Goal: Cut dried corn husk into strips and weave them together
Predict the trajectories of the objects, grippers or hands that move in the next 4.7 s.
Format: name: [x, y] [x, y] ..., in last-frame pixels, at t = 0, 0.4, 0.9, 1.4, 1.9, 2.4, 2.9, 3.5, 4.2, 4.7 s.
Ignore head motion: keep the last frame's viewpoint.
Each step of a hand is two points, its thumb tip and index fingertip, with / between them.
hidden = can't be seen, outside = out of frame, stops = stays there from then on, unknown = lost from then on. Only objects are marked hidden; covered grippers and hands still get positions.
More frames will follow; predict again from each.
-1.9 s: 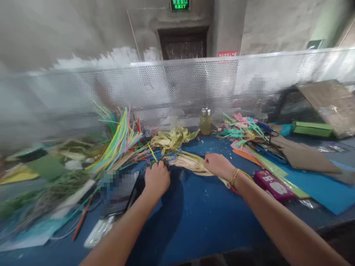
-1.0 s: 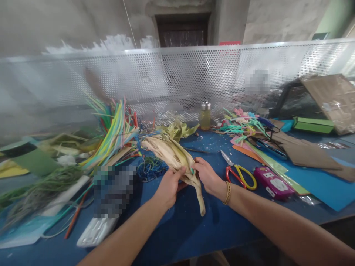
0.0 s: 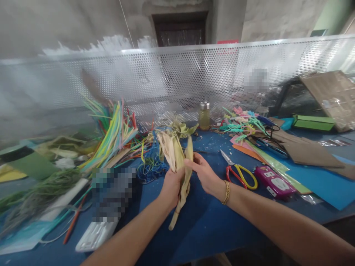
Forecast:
dried corn husk bundle with stalk: [176, 159] [172, 162] [167, 163] [171, 162] [171, 155] [176, 155] [166, 152] [177, 152] [177, 150] [184, 151]
left hand: [188, 165]/[186, 166] [180, 161]/[183, 159] [167, 158]/[172, 155] [158, 158]/[177, 162] [180, 160]/[182, 161] [184, 163]/[187, 165] [174, 158]/[178, 156] [192, 175]/[183, 173] [182, 165]/[185, 169] [180, 165]/[181, 176]
right hand: [188, 160]/[188, 157] [178, 173]/[182, 173] [191, 159]/[195, 160] [183, 167]/[185, 166] [191, 160]/[193, 170] [188, 161]/[193, 168] [177, 179]/[182, 167] [185, 165]/[188, 166] [184, 164]/[185, 170] [180, 177]/[185, 187]

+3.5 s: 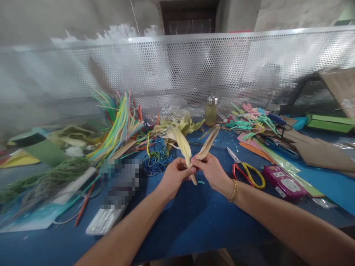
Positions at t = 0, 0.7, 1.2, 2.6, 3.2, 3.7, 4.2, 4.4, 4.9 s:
dried corn husk bundle with stalk: [184, 146] [184, 144] [191, 146] [184, 143] [186, 143] [185, 151] [189, 153] [188, 153] [186, 151]
left hand: [198, 170]/[189, 167] [188, 159]/[191, 164] [186, 160]/[187, 171] [179, 155]/[184, 160] [183, 158]/[188, 156] [188, 153]/[189, 159] [193, 156]/[193, 165] [192, 157]/[192, 166] [189, 155]/[188, 163]
right hand: [191, 160]/[195, 161] [191, 159]/[191, 165] [187, 172]/[191, 182] [190, 181]/[183, 165] [215, 171]/[214, 151] [174, 181]/[175, 190] [170, 215]/[174, 217] [170, 217]/[174, 221] [167, 219]/[170, 223]

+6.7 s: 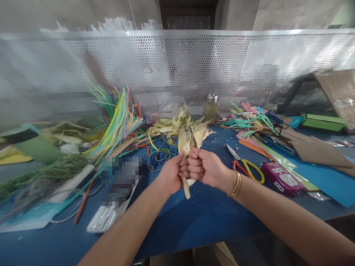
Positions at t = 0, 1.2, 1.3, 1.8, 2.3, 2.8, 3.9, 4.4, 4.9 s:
dried corn husk bundle with stalk: [188, 141] [178, 135] [176, 134] [167, 143] [161, 146] [164, 146] [172, 137] [176, 139] [179, 135]
left hand: [185, 152]/[188, 159] [183, 146]/[190, 146] [183, 146]/[189, 146] [173, 142]/[179, 147] [172, 146]/[173, 152] [181, 148]/[179, 154] unknown
right hand: [191, 149]/[196, 159] [185, 149]/[189, 142] [182, 153]/[186, 144] [191, 145]/[192, 147] [175, 172]/[176, 170] [184, 152]/[187, 158] [173, 164]/[173, 169] [187, 144]/[191, 152] [189, 143]/[194, 150]

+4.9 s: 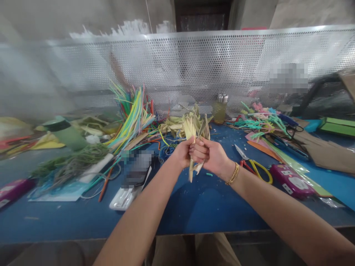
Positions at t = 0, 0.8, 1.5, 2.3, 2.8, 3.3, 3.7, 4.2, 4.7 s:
dried corn husk bundle with stalk: [190, 132] [184, 139] [182, 139] [181, 140] [185, 141] [171, 138] [181, 135] [186, 135] [184, 131]
broad yellow-green husk leaf: hidden hidden hidden hidden hidden hidden [197, 137] [201, 139] [196, 146]
left hand: [197, 139]/[194, 144] [192, 148]/[195, 147] [193, 149]/[194, 150] unknown
right hand: [198, 139]/[204, 145] [195, 157]/[196, 152] [191, 152]/[193, 152] [189, 152]/[190, 157] [181, 177]/[176, 179] outside/[145, 261] [200, 153]/[199, 155] [201, 143]/[202, 141] [196, 151]/[196, 149]

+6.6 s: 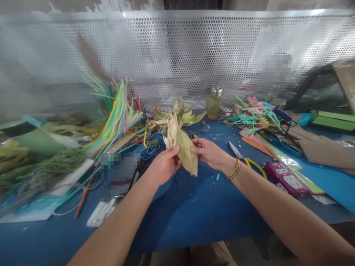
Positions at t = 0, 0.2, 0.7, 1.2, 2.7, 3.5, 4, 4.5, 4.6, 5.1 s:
broad yellow-green husk leaf: [187, 151] [185, 160] [184, 153] [191, 148] [188, 158] [193, 154] [193, 154] [192, 154] [192, 154] [195, 151]
left hand: [182, 147]/[183, 149] [181, 146]/[180, 147] [173, 141]/[178, 145] [192, 157]/[184, 162] [187, 155]/[179, 155] [190, 158]/[183, 159] [189, 156]/[183, 157] [190, 157]/[184, 159] [189, 158]/[184, 159] [179, 148]/[183, 154]
right hand: [190, 149]/[191, 146] [186, 160]/[187, 155] [183, 156]/[184, 157] [195, 143]/[198, 150] [185, 152]/[186, 152] [189, 148]/[190, 149] [186, 155]/[186, 151] [185, 157]/[186, 150] [185, 156]/[186, 150] [188, 151]/[190, 150]

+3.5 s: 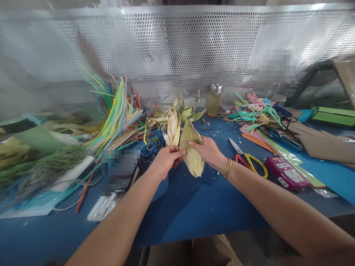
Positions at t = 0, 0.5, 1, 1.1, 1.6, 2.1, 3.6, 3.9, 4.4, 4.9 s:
broad yellow-green husk leaf: [192, 149] [192, 148] [192, 149] [192, 149] [195, 146] [203, 143] [192, 152] [196, 152] [201, 140] [197, 141]
thin corn husk strip: hidden hidden hidden hidden [183, 139] [106, 116] hidden hidden hidden hidden
thin corn husk strip: hidden hidden hidden hidden hidden hidden hidden [181, 160] [164, 152] [171, 155]
left hand: [189, 152]/[183, 154] [189, 150]/[182, 152] [189, 151]/[184, 154] [189, 152]/[184, 153] [179, 143]/[182, 148] [126, 122]/[123, 127] [189, 149]/[184, 149] [183, 143]/[180, 145] [145, 130]/[144, 133] [171, 138]/[172, 137]
right hand: [189, 143]/[190, 144] [186, 149]/[186, 145] [184, 151]/[186, 145] [185, 151]/[186, 145] [188, 146]/[190, 146] [196, 145]/[197, 142] [189, 149]/[189, 149] [192, 144]/[195, 144] [197, 139]/[198, 138] [194, 137]/[196, 137]

